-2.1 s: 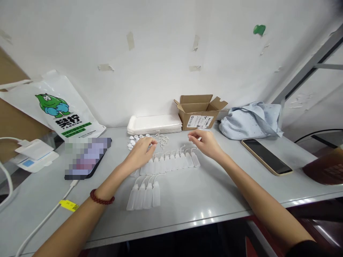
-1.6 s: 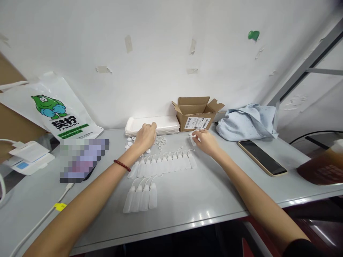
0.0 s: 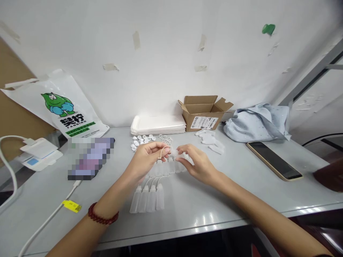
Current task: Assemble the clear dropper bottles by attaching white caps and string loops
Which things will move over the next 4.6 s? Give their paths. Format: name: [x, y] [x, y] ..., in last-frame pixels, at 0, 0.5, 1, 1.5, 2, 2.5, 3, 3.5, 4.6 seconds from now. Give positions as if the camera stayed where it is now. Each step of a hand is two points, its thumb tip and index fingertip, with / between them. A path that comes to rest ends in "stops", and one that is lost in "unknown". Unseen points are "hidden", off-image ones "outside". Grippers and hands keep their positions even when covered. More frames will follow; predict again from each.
clear dropper bottle: [179, 156] [179, 155] [178, 156] [179, 156] [178, 162] [177, 200] [169, 200] stops
white cap with string loop: [167, 153] [170, 153] [172, 153] [176, 148] [177, 151] hidden hidden hidden hidden
left hand: [171, 149]/[170, 149] [175, 153]/[173, 151] [175, 153]/[173, 156] [176, 157]/[175, 151] [179, 167]/[182, 155] [182, 219]/[179, 197] [170, 216]/[169, 197] [168, 215]/[169, 197] [160, 209]/[159, 201]
right hand: [179, 158]/[178, 156] [179, 159]/[176, 152] [178, 162]/[173, 152] [179, 155]/[176, 151] [179, 158]/[174, 157] [184, 194]/[187, 199] [181, 200]/[185, 203] [180, 201]/[183, 204] [190, 241]/[172, 224]

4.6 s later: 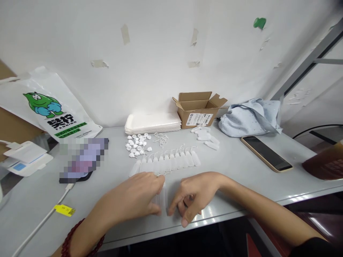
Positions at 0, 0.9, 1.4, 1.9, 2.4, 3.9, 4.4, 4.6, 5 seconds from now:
left hand: [156, 207]/[155, 199] [149, 211]/[144, 200] [146, 205]/[143, 198] [134, 206]/[137, 198] [140, 204]/[138, 198] [149, 138]/[156, 135] [138, 141]/[146, 132] [145, 140]/[150, 136] [152, 141]/[155, 141]
right hand: [185, 237]/[169, 221] [192, 247]/[166, 218] [191, 244]/[163, 211] [193, 245]/[165, 214] [192, 245]/[165, 214] [197, 133]/[192, 127] [196, 134]/[192, 128] [195, 135]/[191, 129] [193, 136]/[189, 132]

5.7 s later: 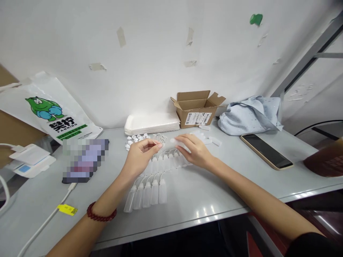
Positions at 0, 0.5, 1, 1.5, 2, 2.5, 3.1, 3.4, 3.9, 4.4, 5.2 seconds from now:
clear dropper bottle: [171, 143] [170, 149] [171, 148] [172, 151] [170, 151] [173, 169] [175, 195] [171, 194] stops
white cap with string loop: [160, 145] [164, 147] [164, 147] [167, 148] [166, 145] hidden hidden hidden hidden hidden [168, 181]
left hand: [162, 145]/[161, 146] [166, 148]/[165, 149] [168, 147]/[165, 149] [169, 150]/[170, 148] [168, 155]/[169, 143] [174, 172]/[175, 164] [175, 207]/[177, 191] [170, 205]/[168, 194] [168, 204]/[167, 192] [167, 206]/[168, 190] [161, 149]/[166, 145]
right hand: [179, 145]/[174, 138] [175, 154]/[170, 147] [175, 155]/[170, 145] [174, 158]/[168, 146] [171, 155]/[173, 150] [168, 164]/[175, 163] [183, 191]/[187, 194] [184, 196]/[183, 195] [181, 196]/[178, 194] [181, 196]/[177, 194] [202, 132]/[197, 128]

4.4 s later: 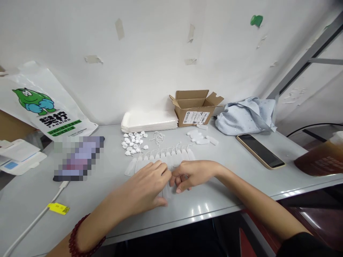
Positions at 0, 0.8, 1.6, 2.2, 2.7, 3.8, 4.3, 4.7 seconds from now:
clear dropper bottle: hidden hidden [190, 133] [183, 131] [170, 141] [174, 143] stops
white cap with string loop: hidden hidden hidden [153, 134] [162, 139] [171, 138] stops
left hand: [164, 204]/[165, 188] [159, 147]/[163, 143] [149, 140]/[154, 126] [150, 143]/[157, 131] [161, 151]/[168, 138] [165, 160]/[172, 135] [163, 158]/[171, 139] [164, 157]/[171, 139]
right hand: [178, 194]/[174, 192] [200, 131]/[195, 127] [192, 132]/[188, 129] [188, 130]/[185, 129] [175, 140]/[175, 137] [173, 144]/[170, 136] [175, 142]/[174, 137] [172, 146]/[176, 140]

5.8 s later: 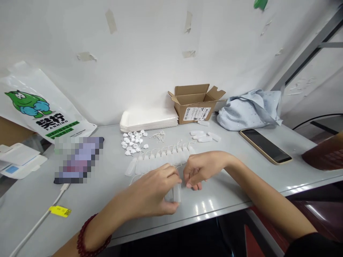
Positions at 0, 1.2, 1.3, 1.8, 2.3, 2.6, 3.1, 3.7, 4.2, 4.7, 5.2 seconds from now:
left hand: [174, 200]/[183, 190] [181, 199]/[180, 185] [181, 202]/[180, 185] [157, 146]/[157, 154] [163, 155]/[170, 149] [164, 157]/[171, 151] [150, 147]/[157, 142] [154, 143]/[158, 140] [148, 140]/[157, 137] [146, 142]/[157, 141] [150, 145]/[159, 142]
right hand: [188, 189]/[194, 192] [184, 192]/[194, 193] [184, 193]/[194, 193] [182, 146]/[186, 152] [189, 131]/[192, 137] [191, 130]/[192, 135] [201, 129]/[197, 130] [201, 131]/[195, 131] [195, 133]/[192, 133] [193, 135]/[189, 134] [193, 135]/[187, 134]

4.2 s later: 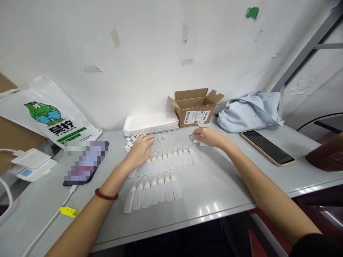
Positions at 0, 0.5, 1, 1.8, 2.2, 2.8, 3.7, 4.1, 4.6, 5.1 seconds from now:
clear dropper bottle: hidden hidden hidden hidden [191, 132] [172, 148] [171, 149] [170, 149] [170, 153] [180, 170]
white cap with string loop: hidden hidden hidden hidden [158, 143] [163, 147] [164, 146] [165, 145] [169, 145] [177, 160]
left hand: [150, 143]/[159, 140] [149, 146]/[159, 145] [152, 148]/[161, 145] [152, 144]/[160, 142] [159, 145]/[160, 144] [164, 145]/[164, 141] [166, 146]/[167, 144] [168, 148]/[167, 147] [171, 158]/[171, 145] [180, 174]/[182, 160]
right hand: [196, 136]/[193, 136] [194, 138]/[191, 137] [194, 138]/[188, 137] [192, 135]/[190, 133] [191, 134]/[189, 132] [174, 152]/[172, 148] [173, 155]/[166, 144] [173, 155]/[166, 145] [173, 156]/[166, 147] [178, 164]/[176, 166]

